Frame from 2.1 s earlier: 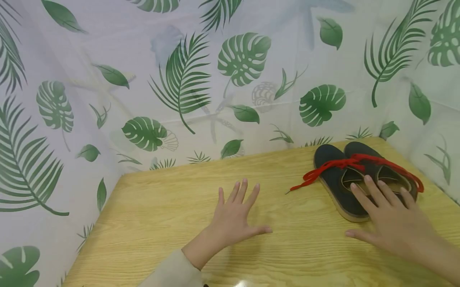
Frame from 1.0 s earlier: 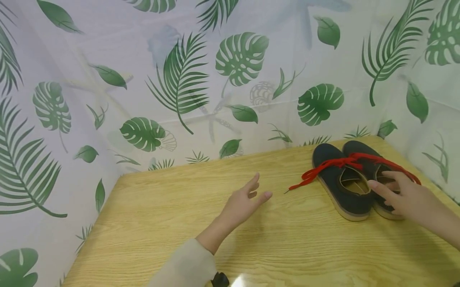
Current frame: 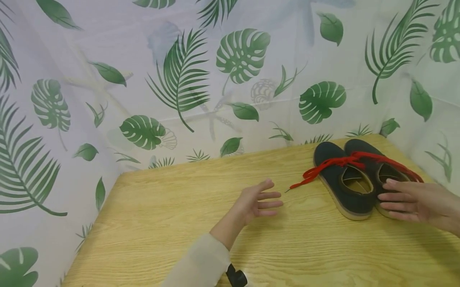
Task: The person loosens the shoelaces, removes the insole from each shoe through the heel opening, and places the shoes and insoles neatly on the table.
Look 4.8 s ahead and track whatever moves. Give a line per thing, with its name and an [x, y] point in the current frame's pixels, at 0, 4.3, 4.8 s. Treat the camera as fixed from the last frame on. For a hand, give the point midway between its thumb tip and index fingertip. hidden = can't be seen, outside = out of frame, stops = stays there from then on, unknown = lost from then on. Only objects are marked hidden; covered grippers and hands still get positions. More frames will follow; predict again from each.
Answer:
dark navy shoe: [343, 179] [319, 184] [309, 188]
red shoelace: [330, 163] [306, 170] [296, 174]
left hand: [277, 179] [313, 187] [305, 192]

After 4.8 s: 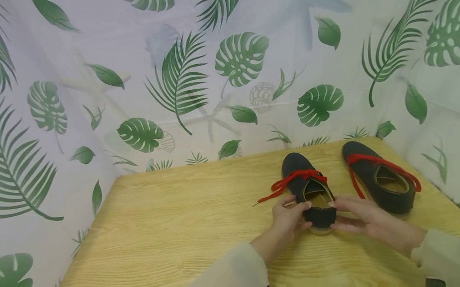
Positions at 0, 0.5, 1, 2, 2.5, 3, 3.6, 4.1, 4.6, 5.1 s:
dark navy shoe: [308, 191] [302, 194] [296, 199] [286, 210] [283, 211] [282, 212] [280, 218] [276, 220] [276, 222] [268, 222]
red shoelace: [295, 176] [288, 180] [281, 185] [271, 198] [270, 200] [269, 199] [267, 203] [265, 208] [263, 212] [258, 216]
left hand: [304, 195] [299, 199] [293, 204] [287, 218] [289, 219] [288, 219] [263, 201] [256, 196] [260, 200] [253, 206]
right hand: [331, 195] [324, 198] [320, 203] [313, 213] [314, 214] [313, 213] [315, 211] [315, 213] [313, 212] [307, 203]

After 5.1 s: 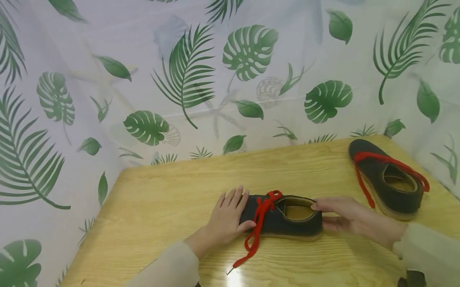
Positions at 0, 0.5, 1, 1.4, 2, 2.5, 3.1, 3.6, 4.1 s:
red shoelace: [262, 210] [261, 211] [260, 216] [259, 216] [260, 216] [259, 219] [254, 218] stops
left hand: [257, 201] [256, 206] [254, 210] [253, 216] [253, 217] [260, 220] [252, 208] [256, 218] [258, 193]
right hand: [312, 199] [306, 191] [304, 198] stops

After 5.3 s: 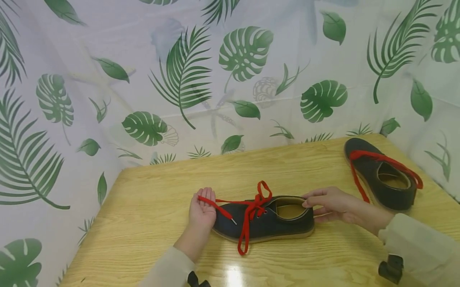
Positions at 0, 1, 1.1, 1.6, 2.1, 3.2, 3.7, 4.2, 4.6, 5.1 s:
left hand: [210, 187] [187, 188] [184, 189] [166, 192] [148, 193] [139, 192] [151, 204] unknown

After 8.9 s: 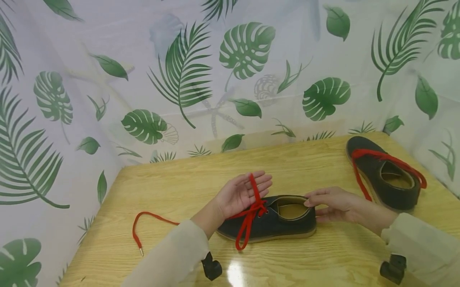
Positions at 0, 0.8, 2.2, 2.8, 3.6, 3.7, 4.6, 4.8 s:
red shoelace: [253, 208] [251, 208] [232, 206] [231, 207] [232, 212] stops
left hand: [264, 170] [250, 166] [170, 170] [158, 183] [168, 195] [167, 196] [200, 180] [210, 182]

